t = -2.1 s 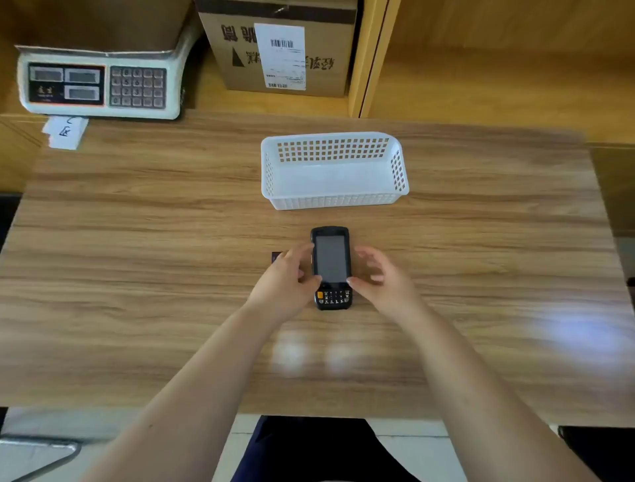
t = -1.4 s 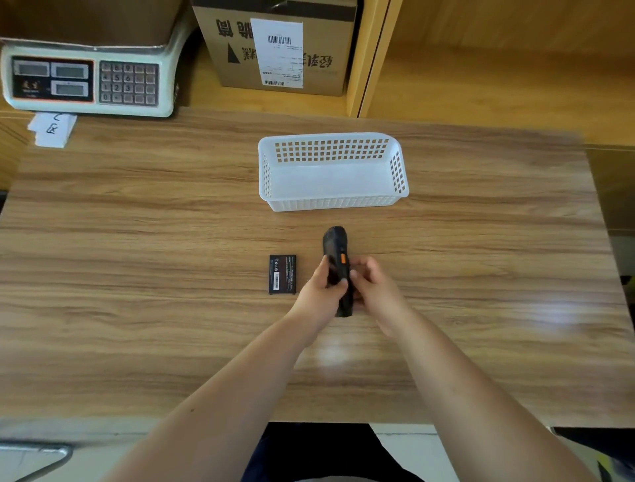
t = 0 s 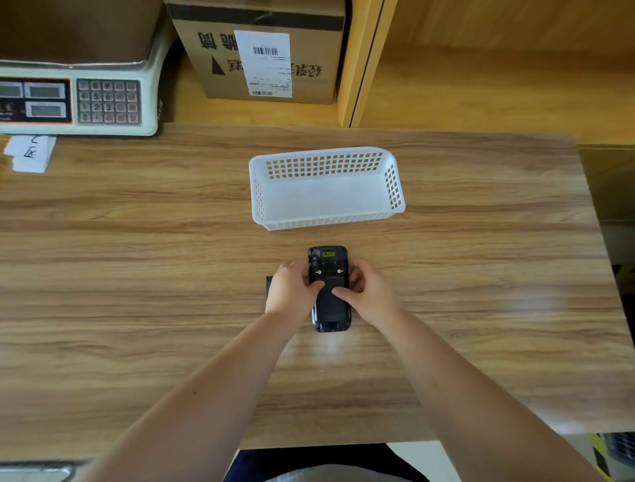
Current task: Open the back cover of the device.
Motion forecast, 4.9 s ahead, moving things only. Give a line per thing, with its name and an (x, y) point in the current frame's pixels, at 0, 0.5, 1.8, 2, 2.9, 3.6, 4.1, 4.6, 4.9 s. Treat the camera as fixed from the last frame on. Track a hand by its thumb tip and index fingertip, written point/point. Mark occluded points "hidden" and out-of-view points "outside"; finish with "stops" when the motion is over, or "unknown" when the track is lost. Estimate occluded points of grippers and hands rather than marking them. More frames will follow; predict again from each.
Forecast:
left hand: (320, 282)/(320, 269) (314, 269)/(317, 264) (315, 269)/(305, 258) (314, 267)/(304, 254) (315, 261)/(307, 259) (315, 263)/(311, 256) (315, 262)/(314, 250) (313, 260)/(314, 254) (331, 302)/(315, 250)
right hand: (334, 288)/(340, 268) (344, 267)/(338, 247) (349, 257)/(343, 246) (347, 257)/(342, 246) (342, 258)/(339, 246) (342, 259)/(340, 248) (342, 257)/(342, 251) (343, 259)/(341, 243) (332, 303)/(339, 257)

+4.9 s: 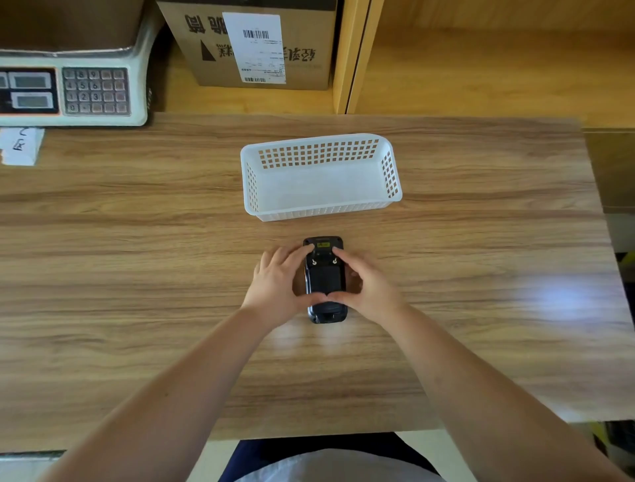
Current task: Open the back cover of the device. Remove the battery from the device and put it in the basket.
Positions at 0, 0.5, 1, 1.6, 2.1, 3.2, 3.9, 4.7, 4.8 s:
black plastic back cover: (326, 287) (325, 291) (326, 297) (379, 295) (374, 295) (379, 281) stops
black battery with red text: hidden hidden hidden (326, 289) (326, 289) (326, 289) (324, 286) (322, 277) (320, 272)
left hand: (326, 293)/(309, 241) (328, 320)/(301, 250) (323, 321)/(304, 258) (327, 324)/(307, 267) (322, 315)/(305, 262) (313, 294)/(307, 265) (319, 297)/(312, 270) (312, 287)/(318, 269) (310, 278)/(308, 258)
right hand: (327, 294)/(334, 248) (339, 271)/(323, 262) (336, 285)/(338, 272) (385, 287)/(392, 280) (381, 279)/(391, 266) (336, 312)/(340, 273) (335, 295)/(335, 280) (336, 281)/(335, 277) (335, 279)/(335, 274)

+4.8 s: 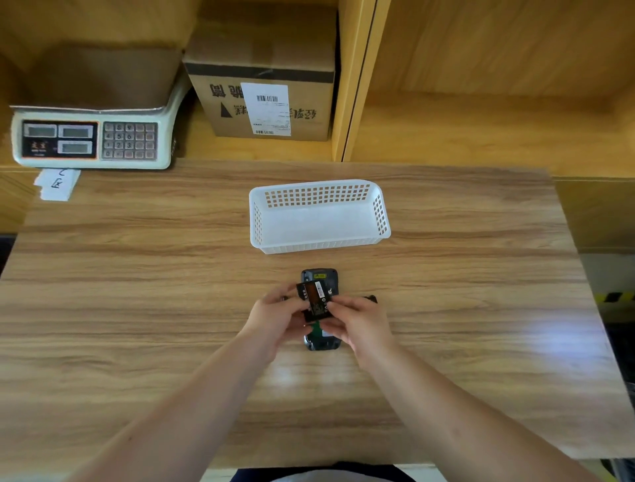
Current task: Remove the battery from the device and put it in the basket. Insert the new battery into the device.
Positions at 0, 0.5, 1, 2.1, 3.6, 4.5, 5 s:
black battery with red text: (316, 300) (316, 215) (316, 216) (320, 224) stops
black battery with white label: (271, 306) (271, 306) (271, 306) (271, 306) (293, 320) (340, 316) (336, 311)
left hand: (307, 305)/(306, 287) (301, 211)/(294, 202) (295, 209)/(304, 216) (302, 225)/(305, 210) (292, 315)/(296, 292) (332, 316)/(340, 300) (320, 308)/(319, 300)
right hand: (329, 306)/(329, 302) (339, 194)/(335, 201) (340, 172)/(339, 189) (336, 212)/(328, 207) (303, 326)/(304, 302) (343, 309)/(336, 291) (343, 310)/(341, 292)

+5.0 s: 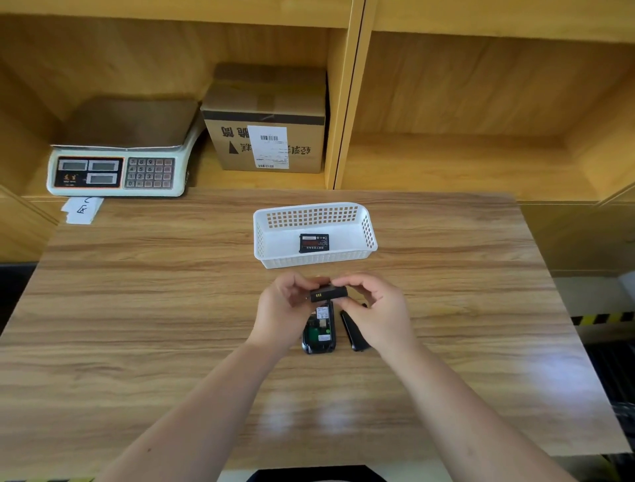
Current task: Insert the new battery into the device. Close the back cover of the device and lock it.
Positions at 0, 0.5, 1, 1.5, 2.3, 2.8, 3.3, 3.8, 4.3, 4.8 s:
black plastic back cover: (355, 329) (355, 329) (355, 329) (355, 329) (355, 329) (359, 322) (367, 319) (370, 309) (330, 301) (319, 311)
black battery with white label: (328, 293) (315, 308) (318, 330) (316, 321) (316, 317) (322, 318) (322, 318) (322, 318) (322, 318) hidden
left hand: (315, 303)/(314, 293) (315, 323)/(312, 314) (321, 345)/(304, 320) (311, 332)/(304, 306) (312, 327)/(303, 302) (384, 331)/(351, 309) (383, 317)/(351, 302) (347, 300)/(347, 293) (316, 300)/(317, 280) (304, 307)/(310, 288)
right hand: (335, 300)/(333, 282) (328, 324)/(329, 302) (327, 351)/(329, 325) (327, 336)/(329, 312) (335, 322)/(339, 301) (370, 339)/(376, 307) (365, 332)/(366, 320) (380, 315)/(381, 296) (338, 298)/(337, 274) (330, 309)/(321, 285)

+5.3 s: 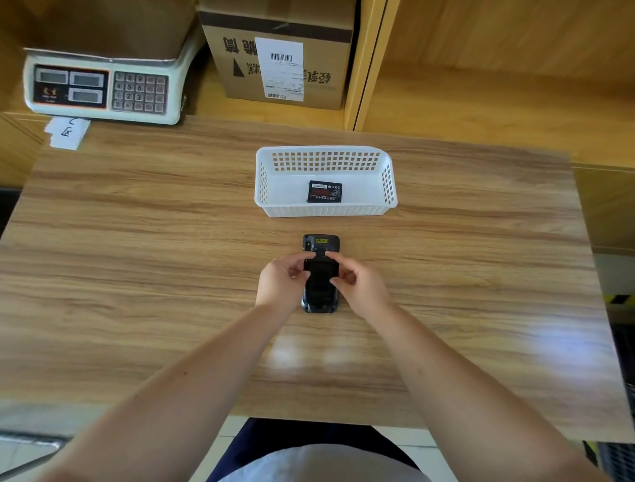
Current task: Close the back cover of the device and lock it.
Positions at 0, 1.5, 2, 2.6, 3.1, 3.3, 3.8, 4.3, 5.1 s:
left hand: (305, 273)/(314, 254) (307, 278)/(305, 258) (305, 277)/(298, 258) (307, 275)/(313, 249) (310, 279)/(313, 249) (309, 295)/(313, 261) (308, 295)/(314, 262) (311, 300)/(313, 265) (309, 321)/(313, 281)
right hand: (334, 278)/(327, 249) (327, 287)/(333, 252) (327, 288)/(334, 252) (324, 291)/(333, 256) (326, 292)/(329, 259) (324, 298)/(328, 267) (317, 299)/(326, 270) (321, 301)/(329, 278) (324, 320)/(328, 288)

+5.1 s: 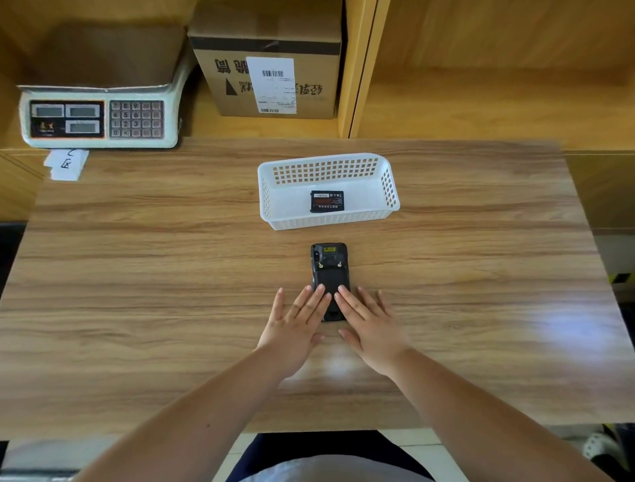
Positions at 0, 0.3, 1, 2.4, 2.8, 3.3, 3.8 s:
left hand: (325, 330)/(325, 291) (323, 328)/(327, 290) (321, 273)/(320, 260) (322, 268)/(319, 261) (322, 268)/(318, 262) (321, 267)/(318, 259) (318, 267)/(316, 265)
right hand: (340, 328)/(340, 296) (342, 326)/(337, 290) (342, 274)/(343, 262) (339, 269)/(347, 267) stops

